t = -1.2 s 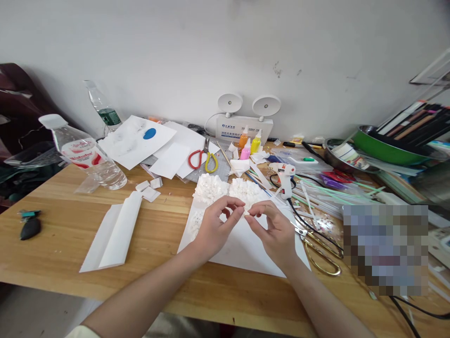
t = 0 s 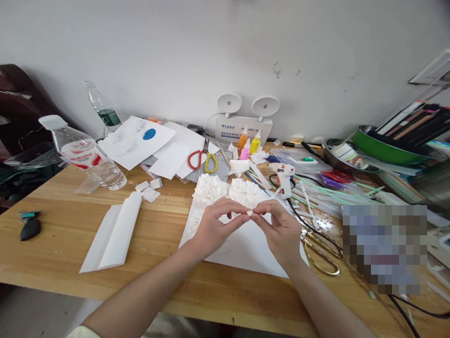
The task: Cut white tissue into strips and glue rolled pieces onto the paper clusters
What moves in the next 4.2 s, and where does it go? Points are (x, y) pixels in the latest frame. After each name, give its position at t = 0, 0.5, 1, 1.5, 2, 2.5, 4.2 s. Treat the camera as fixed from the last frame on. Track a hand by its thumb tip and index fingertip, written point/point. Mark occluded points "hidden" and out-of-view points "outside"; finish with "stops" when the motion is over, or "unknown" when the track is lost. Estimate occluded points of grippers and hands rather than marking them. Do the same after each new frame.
small rolled white tissue piece: (250, 213) (250, 214) (247, 211) (246, 212) (247, 208) (247, 209) (233, 201)
left hand: (249, 217)/(253, 214) (250, 216)/(252, 216) (243, 213)/(248, 211) (243, 216)/(251, 211) (241, 212)/(246, 208) (245, 213)/(249, 208) (234, 201)/(233, 205)
right hand: (252, 213)/(254, 214) (251, 215)/(253, 216) (252, 210)/(245, 218) (248, 212)/(247, 218) (251, 213)/(247, 207) (252, 213)/(249, 212) unknown

